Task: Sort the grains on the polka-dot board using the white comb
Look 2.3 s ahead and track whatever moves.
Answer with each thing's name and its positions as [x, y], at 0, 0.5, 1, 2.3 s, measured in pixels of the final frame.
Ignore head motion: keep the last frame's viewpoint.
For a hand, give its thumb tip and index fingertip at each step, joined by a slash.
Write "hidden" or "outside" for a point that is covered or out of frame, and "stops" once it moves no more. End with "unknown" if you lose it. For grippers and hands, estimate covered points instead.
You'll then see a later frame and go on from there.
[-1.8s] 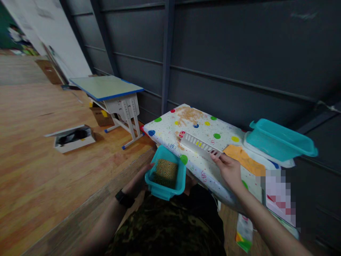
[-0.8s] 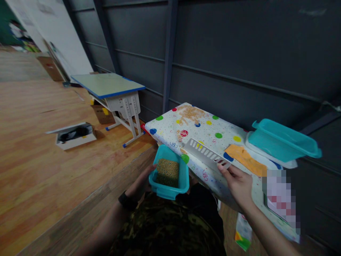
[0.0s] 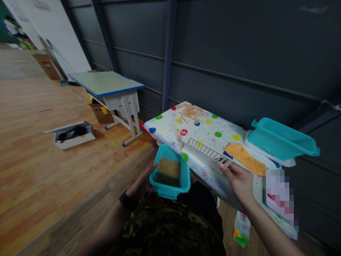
right hand: [219, 162]/[220, 171] [218, 166]/[216, 170] [214, 160]/[215, 168] [213, 161]/[210, 160]

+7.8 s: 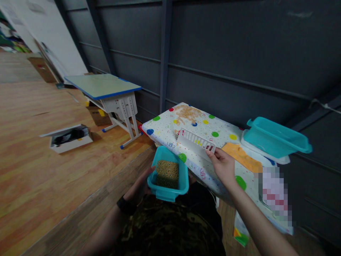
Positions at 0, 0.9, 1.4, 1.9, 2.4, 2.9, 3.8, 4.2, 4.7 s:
white slotted plastic comb: [196, 143] [186, 130] [188, 129] [192, 122] [189, 128] [187, 131] [188, 133] [201, 140] [204, 139]
teal container of green beans: [168, 174] [159, 172] [159, 173] [160, 173] [161, 173] [161, 174] [164, 173] [165, 173] [166, 174]
left hand: [157, 167]/[164, 166] [145, 168]/[151, 168] [146, 170]/[152, 168] [148, 173]/[152, 171] [148, 173]/[152, 169] [149, 171]/[152, 168] [153, 169]/[157, 166] [153, 170]/[156, 165] [155, 172]/[155, 163]
right hand: [206, 149]/[204, 151] [192, 132]/[194, 134] [196, 132]/[197, 133] [200, 128]/[204, 131] [198, 134]/[202, 138] [197, 135]/[200, 138] [197, 137]/[200, 140] [210, 143]/[212, 144] [212, 143]/[216, 144]

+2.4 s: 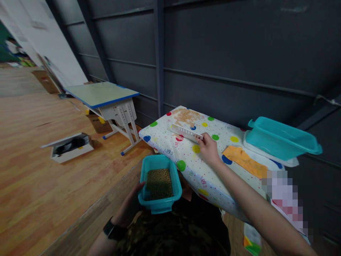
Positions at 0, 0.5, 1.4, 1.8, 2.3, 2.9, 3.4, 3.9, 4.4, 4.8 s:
white slotted plastic comb: [186, 133] [185, 136] [185, 138] [200, 145] [203, 144] [197, 154] [197, 159] [196, 157] [189, 138] [189, 141]
teal container of green beans: [160, 183] [160, 183] [162, 183] [163, 183] [165, 183] [167, 180] [168, 181] [167, 180] stops
left hand: [145, 183]/[150, 178] [146, 181]/[151, 177] [149, 180]/[155, 175] [150, 181]/[154, 174] [152, 183]/[153, 172] [154, 179]/[155, 170] [156, 180]/[156, 173] [155, 179]/[154, 171] stops
right hand: [197, 139]/[201, 142] [195, 140]/[199, 143] [195, 143]/[199, 145] [209, 148]/[212, 148] [211, 148]/[216, 148] [207, 159]/[212, 162] [209, 166]/[212, 170] [208, 162]/[212, 167] [199, 142]/[205, 146] [200, 144]/[205, 148]

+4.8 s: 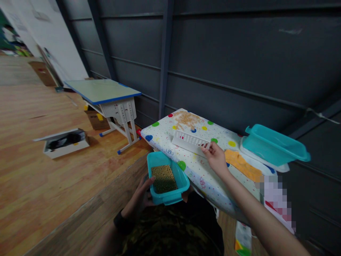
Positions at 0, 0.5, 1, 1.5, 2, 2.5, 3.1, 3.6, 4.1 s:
white slotted plastic comb: [190, 143] [194, 142] [197, 147] [203, 150] [201, 156] [206, 148] [198, 143] [199, 146] [198, 157]
right hand: [201, 146]/[205, 150] [202, 146]/[207, 149] [207, 151]/[213, 155] [211, 155]/[216, 159] [212, 160]/[216, 162] [214, 155]/[218, 157] [208, 145]/[213, 148] [209, 149]/[215, 153] [209, 162]/[212, 165]

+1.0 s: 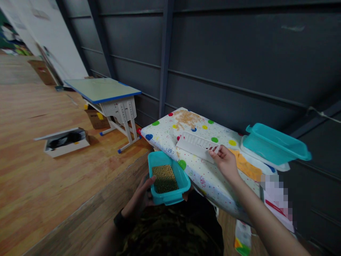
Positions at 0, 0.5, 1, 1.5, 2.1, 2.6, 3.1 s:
white slotted plastic comb: [198, 146] [203, 149] [202, 156] [207, 148] [199, 142] [199, 145] [199, 156]
right hand: [207, 150]/[213, 154] [212, 155]/[217, 158] [213, 160]/[217, 161] [215, 155]/[219, 156] [209, 144]/[213, 148] [210, 148]/[215, 152] [210, 161]/[213, 164]

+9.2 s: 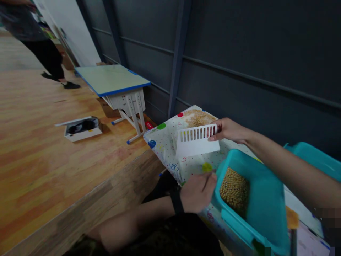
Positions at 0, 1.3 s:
white slotted plastic comb: [198, 140] [180, 144]
right hand: [207, 140]/[209, 130] [186, 140]/[187, 132]

